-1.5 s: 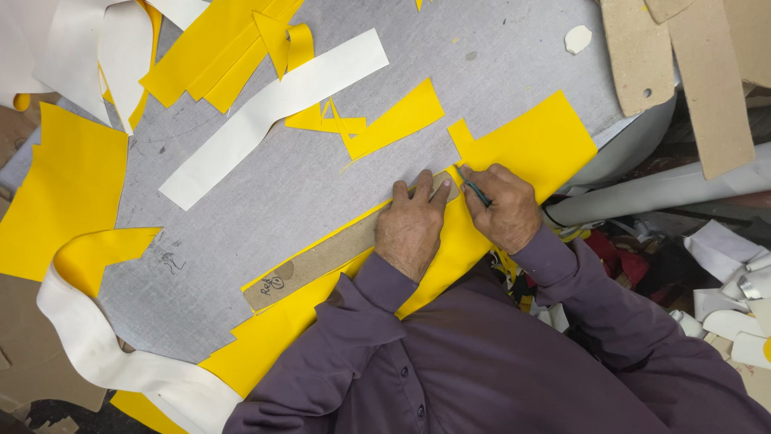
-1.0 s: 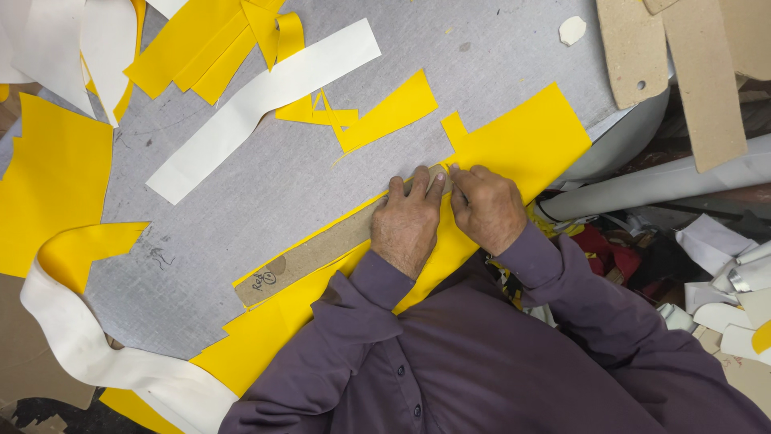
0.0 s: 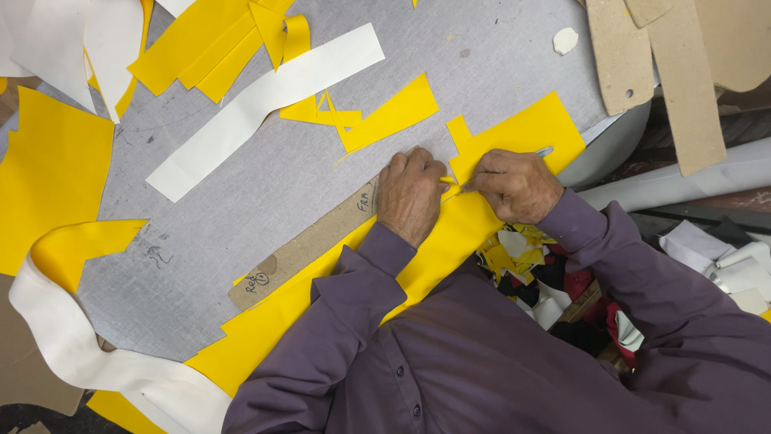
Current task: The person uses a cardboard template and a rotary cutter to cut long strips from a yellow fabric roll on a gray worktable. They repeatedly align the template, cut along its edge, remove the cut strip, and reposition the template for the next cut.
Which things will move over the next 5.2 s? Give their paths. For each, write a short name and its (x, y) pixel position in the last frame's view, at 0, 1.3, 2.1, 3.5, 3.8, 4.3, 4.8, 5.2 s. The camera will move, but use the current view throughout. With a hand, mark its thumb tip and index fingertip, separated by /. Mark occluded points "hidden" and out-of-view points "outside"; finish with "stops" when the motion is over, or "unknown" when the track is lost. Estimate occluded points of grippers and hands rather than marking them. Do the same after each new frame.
teal-handled cutter: (524, 160) (480, 157) (546, 72) (501, 74) (474, 47) (367, 20) outside (305, 23)
long yellow fabric strip: (337, 250) (322, 250) (428, 137) (361, 159) (283, 114) (233, 99) (229, 47) outside
long white fabric strip: (261, 99) (261, 99) (261, 99) (261, 99) (261, 99) (264, 121) (270, 58) outside
jagged yellow fabric scrap: (349, 121) (349, 121) (349, 121) (349, 121) (349, 121) (349, 121) (349, 121) (335, 109)
left hand: (446, 188)/(441, 177) (443, 172)/(436, 163) (379, 250)/(375, 228) (306, 284)/(314, 275) (196, 236)/(195, 230) (176, 169)/(123, 139) (204, 136)/(192, 116) (193, 53)/outside
right hand: (483, 188)/(472, 187) (455, 165)/(456, 159) (544, 35)/(542, 41) (470, 38)/(471, 49) (438, 11)/(442, 9) (344, 58)/(349, 20) (338, 15)/outside (300, 59)/outside

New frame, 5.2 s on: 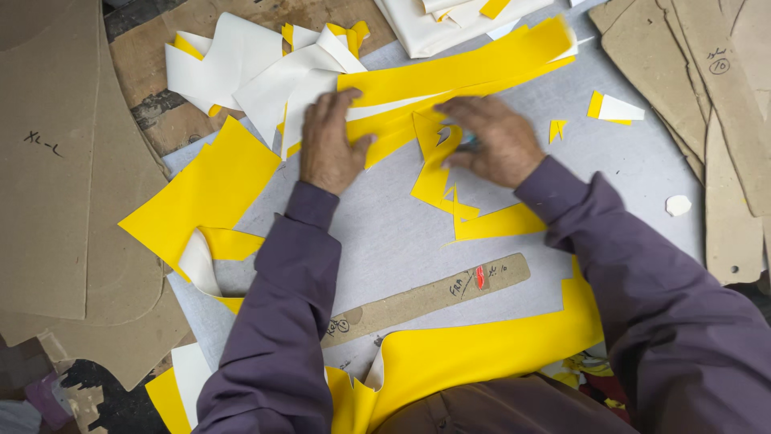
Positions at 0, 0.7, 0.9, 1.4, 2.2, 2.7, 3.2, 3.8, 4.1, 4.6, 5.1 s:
cardboard strip template: (422, 300) (422, 300) (422, 300) (407, 316) (471, 189) (471, 189) (471, 189) (471, 189) (471, 189) (471, 189) (460, 163)
teal-handled cutter: (467, 145) (536, 237) (620, 326) (497, 287) (632, 297) (694, 294) (590, 155) (637, 224) (618, 250) (534, 197) (519, 135)
large yellow fabric sheet: (452, 356) (452, 356) (452, 356) (470, 365) (425, 361) (410, 411) (401, 349) (418, 325) (423, 329) (433, 370) (431, 370)
long yellow fabric strip: (455, 70) (447, 107) stops
jagged yellow fabric scrap: (458, 207) (489, 218) (604, 363) hidden hidden hidden hidden hidden hidden hidden hidden
left hand: (370, 140)/(358, 92) (317, 341)/(303, 308) (272, 382)/(243, 357) (297, 384)/(288, 379) (186, 390)/(190, 378) outside/(117, 423) unknown
right hand: (451, 166)/(443, 112) (523, 239)/(508, 228) (608, 365)/(587, 334) (459, 308)/(454, 271) (593, 310)/(611, 278) (655, 287)/(676, 287) (560, 180)/(575, 164) (592, 238)/(604, 205) (580, 260)/(602, 235) (517, 215)/(527, 186) (494, 164)/(493, 153)

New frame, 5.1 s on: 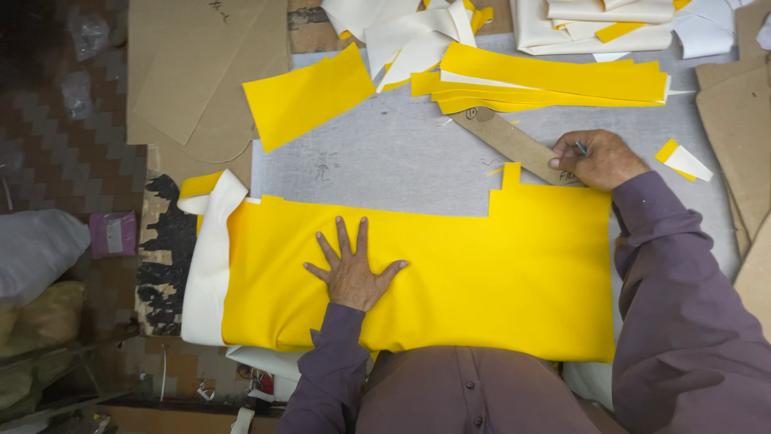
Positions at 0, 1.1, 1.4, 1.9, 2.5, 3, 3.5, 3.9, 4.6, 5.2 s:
cardboard strip template: (518, 146) (504, 240) (505, 246) (503, 240) (498, 233) (499, 233) (500, 233) (500, 229) (490, 227) (488, 228)
teal-handled cutter: (582, 148) (612, 263) (627, 281) (621, 275) (613, 275) (621, 282) (618, 282) (672, 247) (521, 226) (516, 225)
left hand: (404, 264)/(361, 221) (412, 266)/(419, 232) (403, 261)/(413, 235) (401, 254)/(401, 224) (396, 246)/(398, 228) (394, 247)/(397, 232) (394, 248)/(398, 233) (436, 256)/(444, 242) (499, 280)/(497, 251) (502, 284)/(493, 258)
right hand: (547, 166)/(551, 158) (579, 265)/(590, 233) (594, 274)/(625, 233) (600, 267)/(604, 248) (601, 260)/(601, 247) (597, 257)/(601, 247) (595, 258)/(599, 251) (634, 266)/(649, 247) (498, 230)/(490, 218) (491, 233)/(483, 220)

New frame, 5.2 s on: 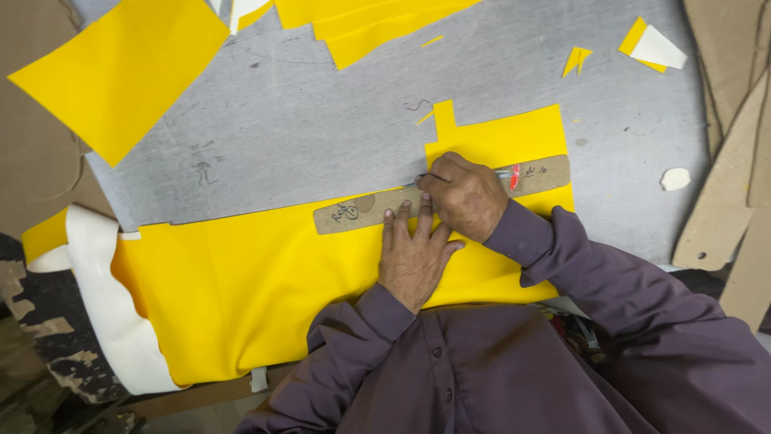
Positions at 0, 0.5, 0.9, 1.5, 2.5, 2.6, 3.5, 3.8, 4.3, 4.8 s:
cardboard strip template: (431, 195) (441, 195) (444, 197) (445, 196) (426, 202) (417, 204) (407, 205) (404, 207) (443, 198) (447, 197)
teal-handled cutter: (464, 177) (566, 163) (650, 148) (568, 204) (483, 163) (416, 180) (305, 137) (392, 133) (371, 234) (373, 232)
left hand: (460, 244)/(445, 216) (462, 245)/(458, 202) (436, 242)/(438, 209) (334, 234)/(321, 215) (407, 249)/(383, 219) (411, 249)/(383, 218) (413, 251)/(380, 218) (360, 248)/(366, 217) (357, 200)/(396, 195) (369, 202)/(400, 194)
right hand: (437, 194)/(424, 181) (539, 173)/(521, 161) (617, 149)/(608, 147) (557, 190)/(557, 166) (483, 173)/(463, 161) (429, 183)/(394, 184) (326, 199)/(314, 201) (375, 161)/(362, 157) (334, 246)/(320, 237) (340, 242)/(322, 232)

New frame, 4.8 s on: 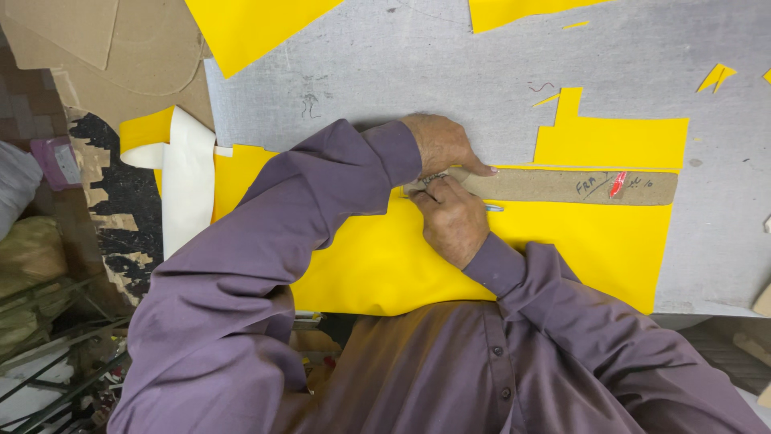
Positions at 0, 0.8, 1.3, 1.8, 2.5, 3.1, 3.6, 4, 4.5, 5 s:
cardboard strip template: (542, 186) (535, 185) (548, 186) (593, 188) (530, 48) (530, 48) (530, 48) (530, 48) (530, 48) (519, 46)
teal-handled cutter: (464, 201) (665, 207) (735, 208) (727, 225) (656, 135) (694, 249) (682, 256) (672, 211) (656, 143) (636, 56)
large yellow fabric sheet: (392, 259) (392, 259) (392, 259) (392, 259) (392, 259) (429, 241) (432, 236) (450, 237) (514, 244) (484, 238)
long yellow fabric strip: hidden hidden hidden (529, 174) (526, 60) stops
notched yellow fabric offcut: (610, 141) (610, 141) (610, 141) (610, 141) (596, 141) (629, 368) hidden hidden hidden hidden
left hand: (454, 176)/(486, 175) (451, 168)/(482, 179) (409, 188)/(444, 151) (432, 184)/(428, 171) (366, 104)/(333, 65) (237, 210)/(184, 197) (206, 197)/(156, 186) (156, 185)/(153, 182) (226, 136)/(205, 126) (388, 159)/(357, 129)
right hand: (427, 204)/(413, 190) (627, 217)/(609, 205) (703, 214)/(725, 190) (686, 195)/(709, 193) (615, 147)/(640, 127) (648, 242)/(679, 235) (664, 252)/(670, 253) unknown

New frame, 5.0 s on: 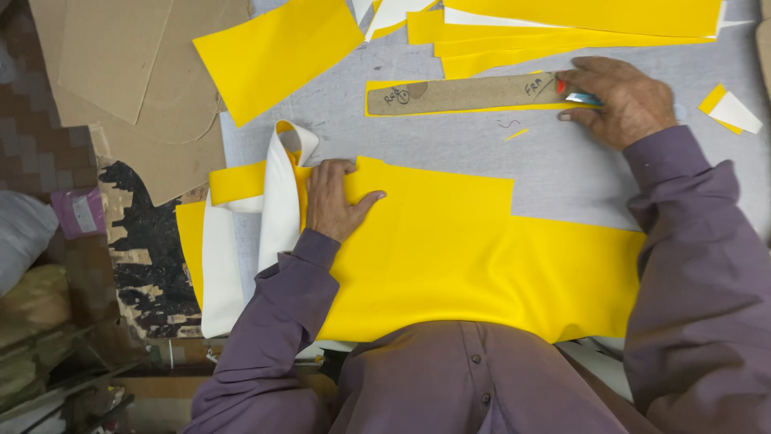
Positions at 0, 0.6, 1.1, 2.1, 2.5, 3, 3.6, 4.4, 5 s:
cardboard strip template: (484, 93) (487, 92) (490, 98) (455, 111) (420, 209) (408, 198) (394, 198) stops
teal-handled cutter: (583, 98) (607, 102) (610, 107) (600, 141) (547, 241) (525, 221) (515, 228) (504, 225) (513, 225)
large yellow fabric sheet: (464, 253) (445, 259) (445, 259) (445, 259) (445, 259) (445, 259) (446, 267) (457, 265) (457, 265)
left hand: (380, 192)/(352, 167) (357, 207)/(325, 163) (355, 205)/(327, 162) (350, 200)/(307, 152) (323, 207)/(285, 142) (314, 197)/(271, 127) (268, 118)/(239, 98) (310, 196)/(308, 169) (311, 195)/(308, 169)
right hand: (572, 117)/(571, 79) (585, 113)/(583, 82) (593, 111)/(590, 86) (576, 142)/(569, 136) (509, 218)/(508, 207) (482, 228)/(518, 202) (489, 231)/(511, 206) (490, 222)/(501, 203) (496, 224)/(521, 193)

